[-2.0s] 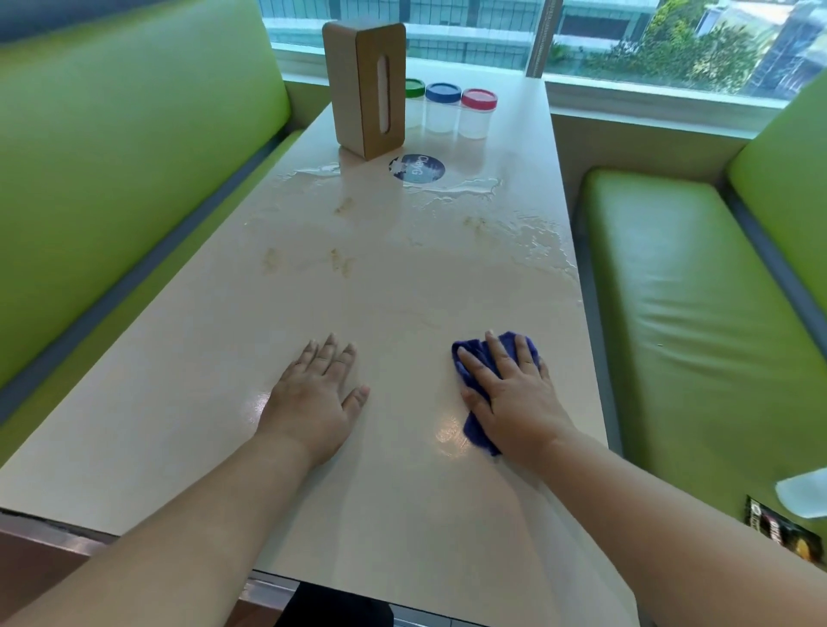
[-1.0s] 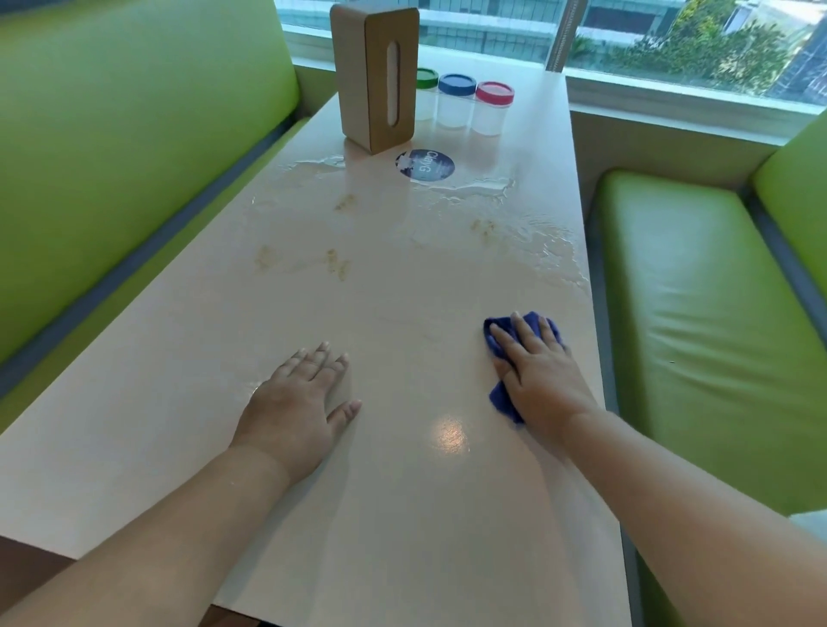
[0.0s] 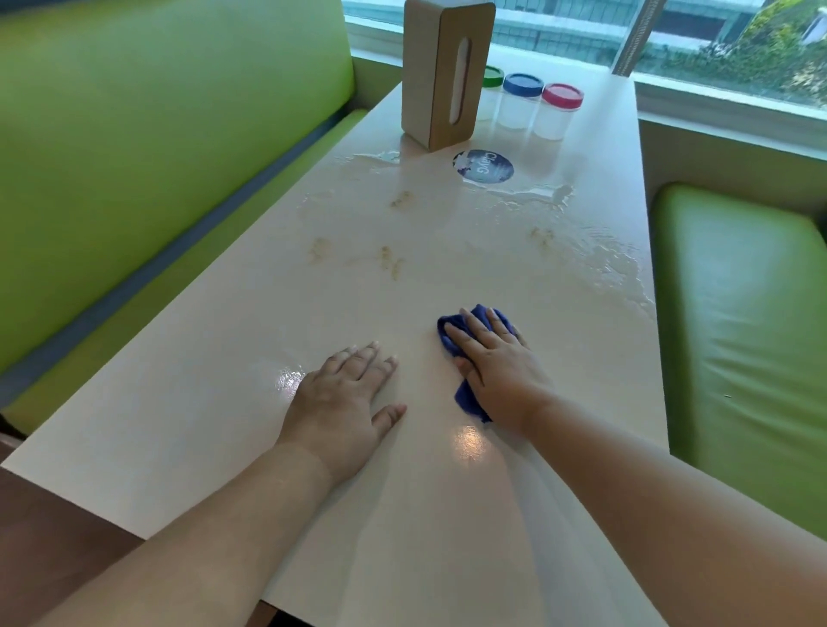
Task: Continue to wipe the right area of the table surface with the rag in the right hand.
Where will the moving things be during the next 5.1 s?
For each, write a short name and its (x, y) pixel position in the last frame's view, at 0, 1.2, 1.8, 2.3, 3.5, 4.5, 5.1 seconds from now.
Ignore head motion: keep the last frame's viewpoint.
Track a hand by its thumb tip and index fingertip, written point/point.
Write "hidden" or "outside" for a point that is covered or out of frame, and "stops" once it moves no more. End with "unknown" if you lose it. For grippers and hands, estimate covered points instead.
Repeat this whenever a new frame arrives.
blue rag: (474, 354) (376, 342) (317, 384) (329, 399) (462, 493) (536, 484) (602, 384)
left hand: (403, 394)/(395, 345) (276, 368)/(262, 333) (258, 354)/(263, 334) (254, 342)/(250, 333) (315, 422)/(312, 389) (397, 386)/(381, 392) (554, 365)/(499, 330)
right hand: (458, 349)/(449, 318) (347, 340)/(347, 310) (285, 391)/(279, 352) (291, 406)/(285, 367) (439, 496)/(426, 444) (511, 475)/(502, 424) (586, 386)/(560, 355)

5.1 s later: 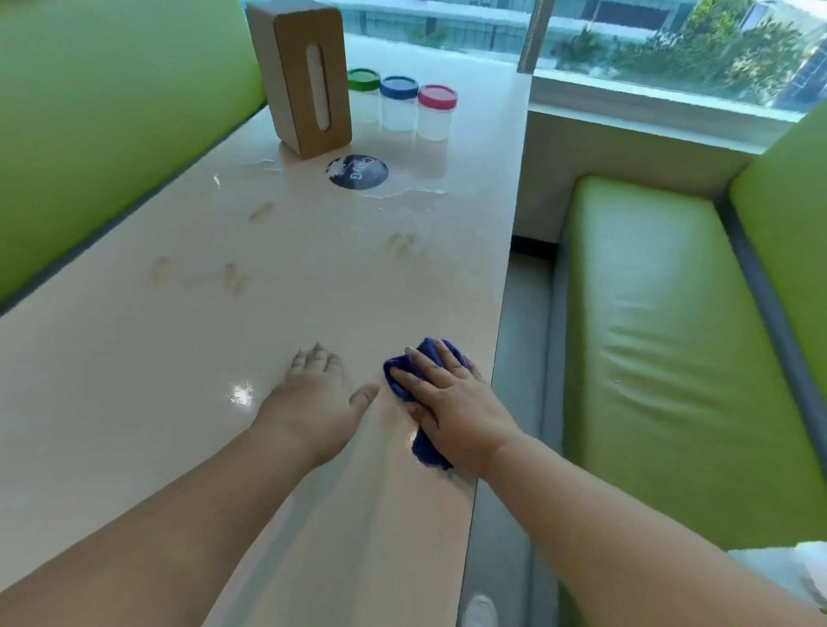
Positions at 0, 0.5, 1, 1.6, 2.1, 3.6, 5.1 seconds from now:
blue rag: (426, 392) (466, 371) (477, 352) (483, 264) (484, 228) (398, 201) (400, 208)
left hand: (372, 378)/(334, 344) (390, 378)/(330, 345) (385, 362)/(332, 341) (371, 294)/(354, 296) (406, 287)/(351, 256) (373, 267)/(306, 238) (373, 266)/(307, 236)
right hand: (407, 396)/(390, 366) (452, 380)/(423, 362) (464, 331)/(436, 328) (478, 238)/(459, 224) (471, 215)/(455, 209) (385, 195)/(367, 188) (390, 212)/(371, 207)

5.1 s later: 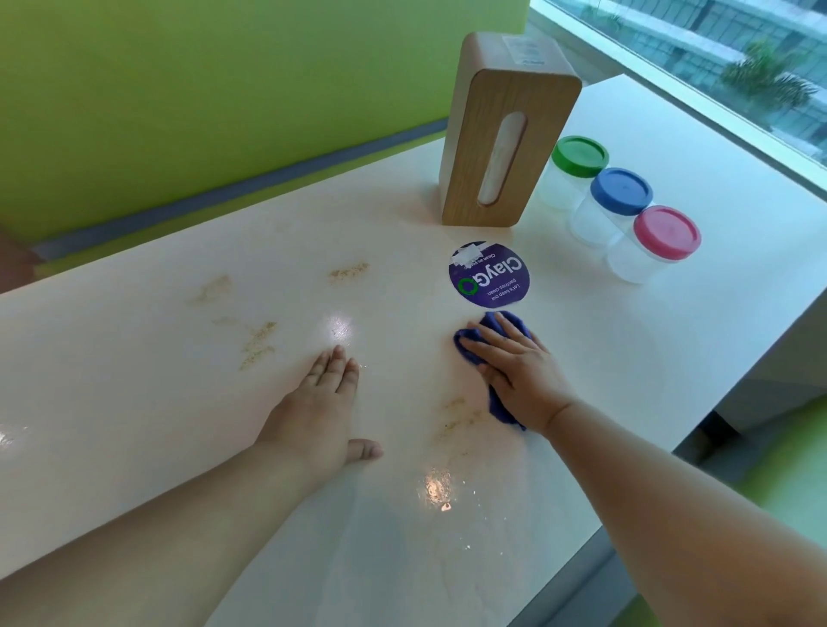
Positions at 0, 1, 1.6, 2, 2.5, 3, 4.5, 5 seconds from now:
blue rag: (496, 359) (522, 424) (485, 519) (498, 520) (461, 576) (439, 559) (461, 473) (476, 454)
left hand: (393, 434)/(356, 343) (375, 490)/(334, 404) (373, 491)/(342, 403) (373, 492)/(344, 400) (345, 501)/(334, 416) (342, 497)/(331, 418) (341, 485)/(339, 413) (340, 485)/(337, 413)
right hand: (481, 357)/(464, 335) (507, 413)/(490, 386) (446, 514)/(493, 459) (473, 511)/(486, 458) (509, 542)/(477, 525) (404, 599)/(394, 531) (437, 493)/(444, 444) (466, 475)/(459, 431)

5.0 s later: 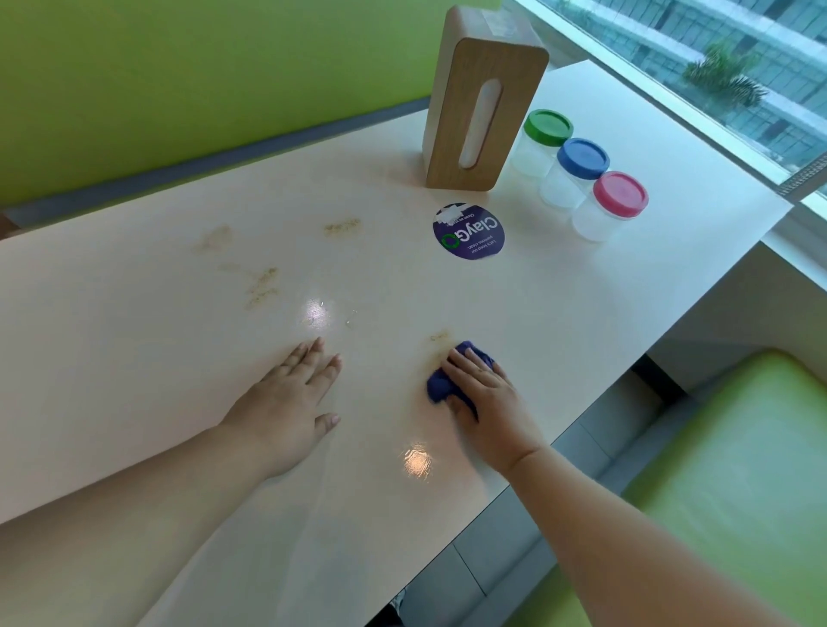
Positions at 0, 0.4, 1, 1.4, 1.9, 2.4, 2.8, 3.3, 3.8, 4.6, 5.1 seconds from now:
blue rag: (460, 376) (481, 373) (469, 347) (454, 357) (438, 397) (451, 379) (434, 370) (456, 366) (466, 374) (421, 445) (372, 510)
left hand: (343, 402)/(339, 342) (344, 401)/(340, 342) (344, 401)/(342, 340) (345, 403)/(341, 341) (345, 402)/(341, 340) (345, 402)/(341, 339) (345, 403)/(341, 340) (344, 401)/(342, 340) (344, 404)/(342, 340) (321, 430)/(320, 361) (249, 470)/(227, 433)
right hand: (451, 393)/(445, 359) (471, 391)/(464, 359) (457, 356)/(455, 324) (441, 369)/(440, 335) (432, 416)/(421, 380) (444, 392)/(436, 361) (431, 384)/(421, 354) (452, 381)/(442, 350) (460, 389)/(449, 358) (420, 469)/(402, 431) (374, 540)/(355, 498)

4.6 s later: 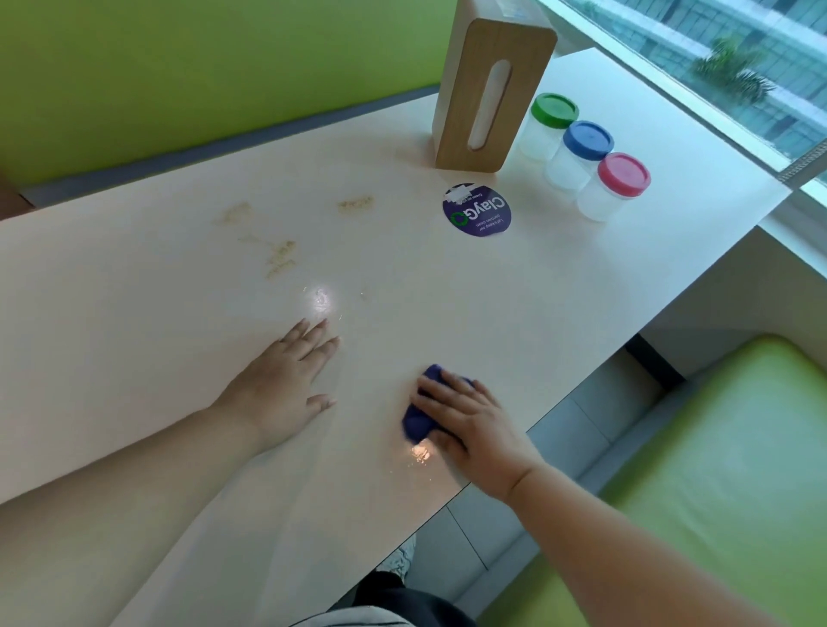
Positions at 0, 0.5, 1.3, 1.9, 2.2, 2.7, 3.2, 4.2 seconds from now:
blue rag: (433, 405) (388, 461) (399, 376) (339, 384) (250, 477) (407, 401) (526, 353) (462, 271)
left hand: (339, 389)/(338, 326) (273, 423)/(252, 390) (132, 427)/(140, 392) (127, 408)/(142, 386) (129, 405)/(142, 389) (232, 380)/(232, 360) (299, 351)/(284, 323) (311, 341)/(297, 292)
right hand: (432, 427)/(414, 392) (390, 488)/(372, 450) (392, 393)/(388, 358) (342, 408)/(329, 375) (255, 514)/(233, 478) (395, 422)/(387, 385) (520, 366)/(514, 337) (457, 281)/(451, 256)

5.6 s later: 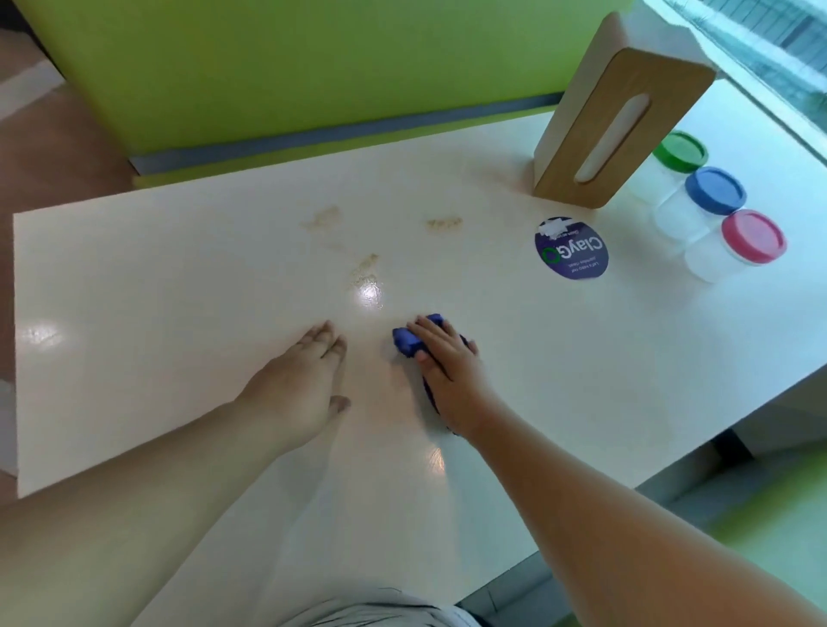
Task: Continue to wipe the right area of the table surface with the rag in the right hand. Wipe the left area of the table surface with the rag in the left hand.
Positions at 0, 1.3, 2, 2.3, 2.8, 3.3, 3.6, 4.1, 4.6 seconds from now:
blue rag: (426, 349) (464, 320) (473, 322) (336, 379) (293, 347) (307, 311) (318, 300) (307, 290) (336, 301)
left hand: (356, 388)/(345, 321) (355, 387)/(349, 321) (313, 339)/(319, 334) (297, 319)/(308, 304) (341, 362)/(332, 312) (344, 318)/(339, 272) (356, 313)/(357, 268) (342, 305)/(347, 259) (370, 315)/(375, 276)
right hand: (420, 351)/(407, 324) (456, 333)/(451, 302) (469, 334)/(462, 311) (337, 361)/(326, 325) (458, 303)/(457, 277) stops

